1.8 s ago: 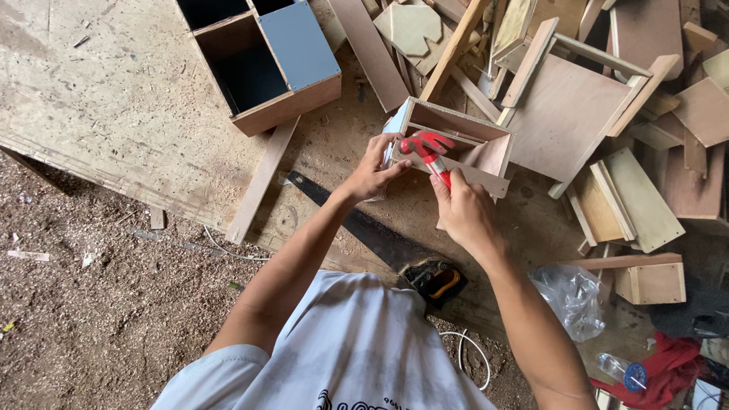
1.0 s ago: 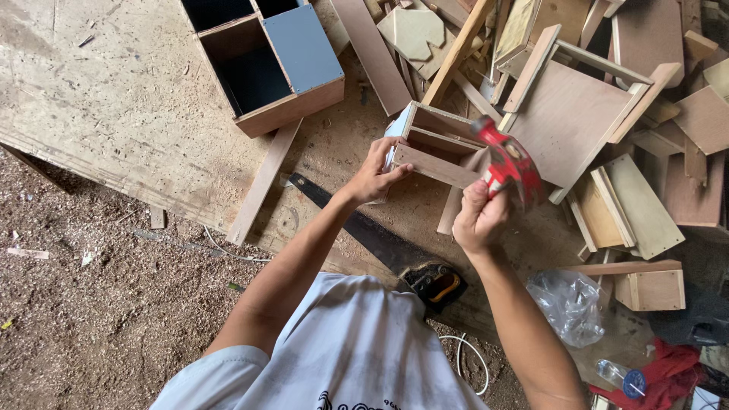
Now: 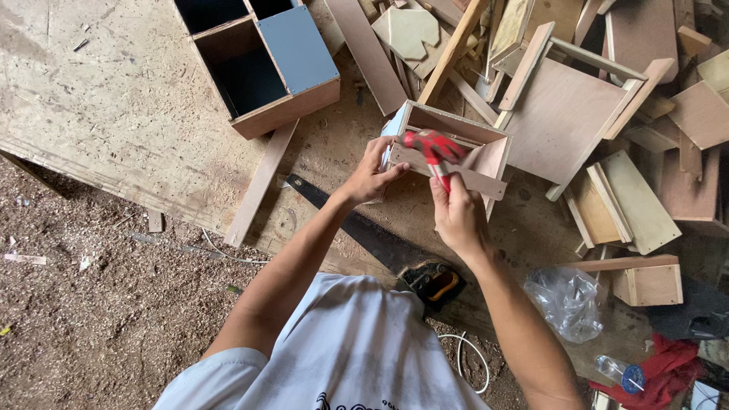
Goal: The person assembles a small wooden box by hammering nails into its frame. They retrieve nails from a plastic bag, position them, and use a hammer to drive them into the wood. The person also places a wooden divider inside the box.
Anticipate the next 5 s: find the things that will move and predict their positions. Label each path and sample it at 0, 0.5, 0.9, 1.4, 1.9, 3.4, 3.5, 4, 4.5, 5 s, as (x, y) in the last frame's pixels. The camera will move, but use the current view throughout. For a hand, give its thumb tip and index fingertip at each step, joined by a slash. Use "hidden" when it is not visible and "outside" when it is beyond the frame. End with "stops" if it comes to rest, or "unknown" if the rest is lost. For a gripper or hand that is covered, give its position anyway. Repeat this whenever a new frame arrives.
red claw hammer: (440, 170) (429, 176) (470, 178) (469, 166) (435, 174) (477, 176) (424, 179) (475, 176) (504, 185) (456, 174)
right hand: (437, 182)/(438, 191) (428, 188)/(436, 196) (456, 183)/(450, 184) (466, 172)/(456, 189) (432, 184)/(435, 192) (465, 181)/(463, 168) (423, 191)/(427, 188) (464, 179)/(463, 164) (484, 191)/(473, 193) (450, 189)/(448, 188)

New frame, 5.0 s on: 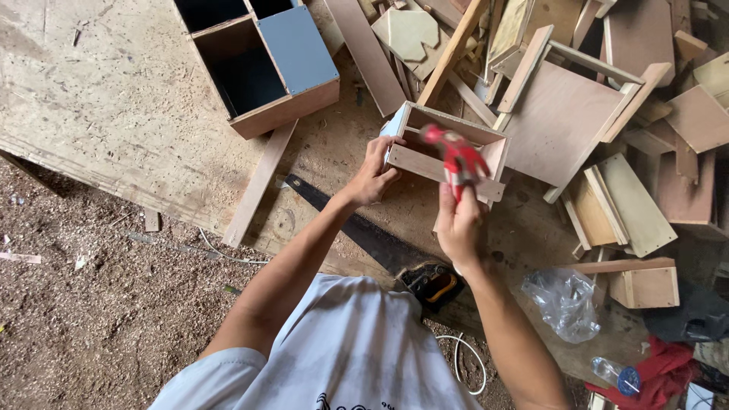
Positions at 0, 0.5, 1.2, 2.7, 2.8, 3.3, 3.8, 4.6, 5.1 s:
red claw hammer: (457, 174) (447, 167) (486, 172) (419, 183) (423, 179) (416, 185) (450, 232) (508, 227) (499, 237)
small plywood box with cross slat: (444, 157) (446, 156) (447, 157) (446, 160) (447, 159) (444, 163) (443, 164) (434, 182) (433, 182)
left hand: (396, 175)/(404, 141) (396, 173)/(405, 141) (396, 176)/(406, 141) (396, 175)/(403, 142) (396, 175)/(402, 143) (391, 178)/(403, 143) (395, 174)/(398, 134) (415, 208)/(431, 163) (411, 208)/(428, 162)
right hand: (451, 189)/(448, 188) (443, 181)/(446, 185) (470, 183)/(464, 182) (419, 192)/(425, 201) (425, 194)/(431, 201) (415, 196)/(426, 194) (442, 232)/(438, 235) (502, 235)/(495, 247) (491, 241)/(491, 247)

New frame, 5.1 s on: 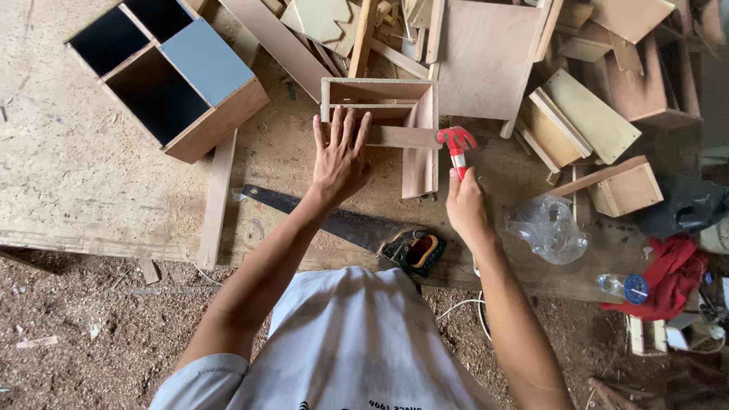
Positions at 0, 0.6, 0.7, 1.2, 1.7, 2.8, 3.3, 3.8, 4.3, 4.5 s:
red claw hammer: (459, 161) (493, 140) (508, 140) (473, 164) (476, 209) stops
small plywood box with cross slat: (380, 130) (381, 123) (383, 122) (384, 124) (367, 115) stops
clear plastic bag of nails: (549, 228) (549, 228) (549, 228) (549, 228) (549, 228) (515, 212) (508, 212) (528, 205) (553, 211) (553, 211)
small metal nail: hidden hidden hidden hidden hidden hidden hidden (522, 196) (512, 191) (495, 193)
left hand: (368, 163)/(365, 111) (379, 173)/(383, 124) (379, 173)/(382, 125) (376, 173)/(384, 126) (416, 202)/(421, 159) (508, 221)/(488, 205) (504, 216)/(487, 204) (506, 209)/(500, 192) (509, 197)/(507, 191) (494, 197)/(491, 195)
right hand: (453, 167)/(458, 174) (484, 153)/(483, 156) (491, 150)/(489, 153) (466, 160)/(470, 174) (469, 214)/(469, 220) (493, 204)/(486, 206) (485, 210)/(483, 211) (521, 198)/(523, 197) (522, 191)/(518, 190) (504, 195)/(499, 194)

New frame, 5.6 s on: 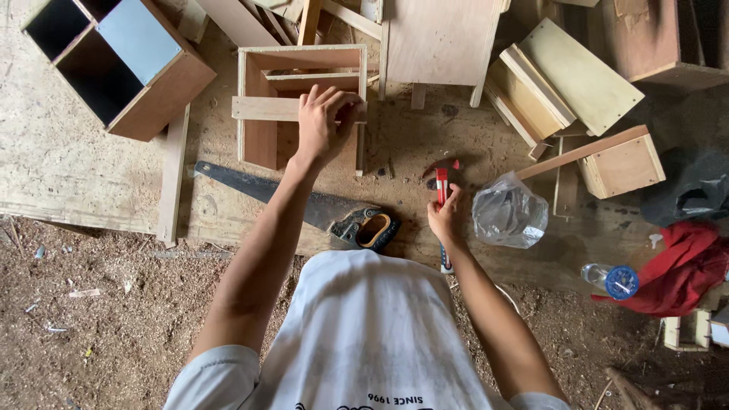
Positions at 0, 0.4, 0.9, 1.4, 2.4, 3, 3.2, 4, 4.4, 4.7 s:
red claw hammer: (443, 199) (443, 199) (445, 200) (447, 197) (394, 113) stops
left hand: (355, 105)/(357, 102) (358, 106)/(360, 103) (364, 105)/(364, 102) (364, 104)/(362, 104) (365, 106)/(365, 103) (366, 108)/(368, 105) stops
right hand: (435, 201)/(451, 184) (435, 204)/(450, 187) (436, 201)/(449, 192) (443, 189)/(440, 189) (400, 132)/(411, 140) stops

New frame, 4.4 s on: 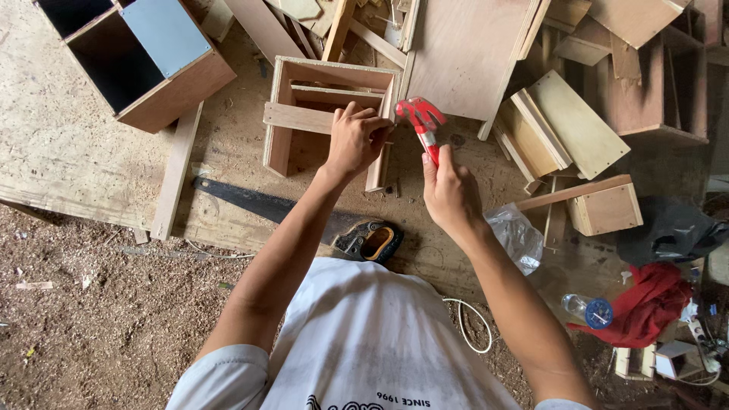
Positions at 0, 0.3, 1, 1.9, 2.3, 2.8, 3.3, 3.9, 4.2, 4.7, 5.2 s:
red claw hammer: (427, 138) (426, 139) (440, 136) (425, 140) (424, 145) (443, 140) (489, 140) (485, 141) (430, 137) (414, 144) (420, 141)
left hand: (389, 128)/(388, 126) (389, 130)/(387, 126) (371, 108)/(356, 122) stops
right hand: (425, 154)/(432, 162) (425, 156)/(433, 163) (436, 152)/(439, 152) (428, 156)/(429, 165) (420, 155)/(424, 168) (432, 147)/(436, 133) (462, 158)/(462, 151) (459, 152)/(454, 137) (429, 156)/(435, 165) (415, 160)/(428, 157) (414, 153)/(420, 162)

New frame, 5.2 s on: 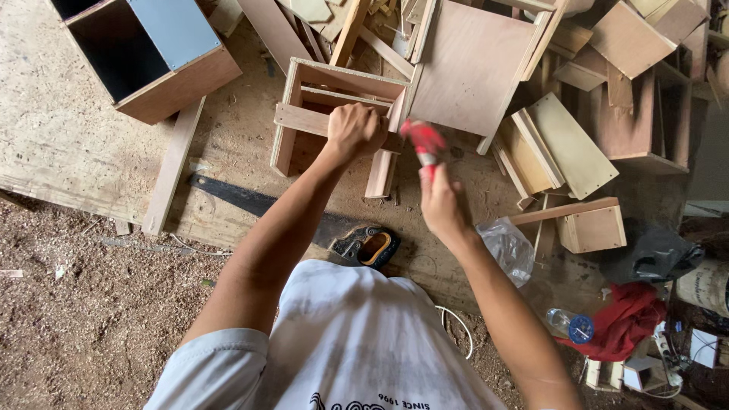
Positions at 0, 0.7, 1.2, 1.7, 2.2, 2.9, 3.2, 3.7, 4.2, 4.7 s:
red claw hammer: (428, 157) (423, 160) (423, 161) (455, 162) (500, 156) (442, 213) (442, 231) (438, 227) (438, 218) (436, 228)
small plywood box with cross slat: (339, 121) (339, 121) (341, 122) (341, 123) (342, 122) (345, 125) (343, 125) (343, 126) (338, 125) (375, 109)
left hand: (380, 118)/(365, 130) (381, 115)/(366, 129) (383, 115)/(367, 130) (383, 117)/(367, 130) (382, 120)/(367, 130) (384, 126)/(367, 130) (385, 122)/(367, 132) (384, 119)/(371, 132) (382, 120)/(365, 133) (346, 68)/(349, 92)
right hand: (423, 169)/(427, 178) (424, 178)/(428, 182) (422, 175)/(431, 175) (443, 168)/(442, 165) (477, 175)/(474, 166) (435, 204)/(433, 213) (434, 222)/(434, 228) (430, 221)/(443, 213) (420, 223)/(439, 208) (424, 210)/(433, 201)

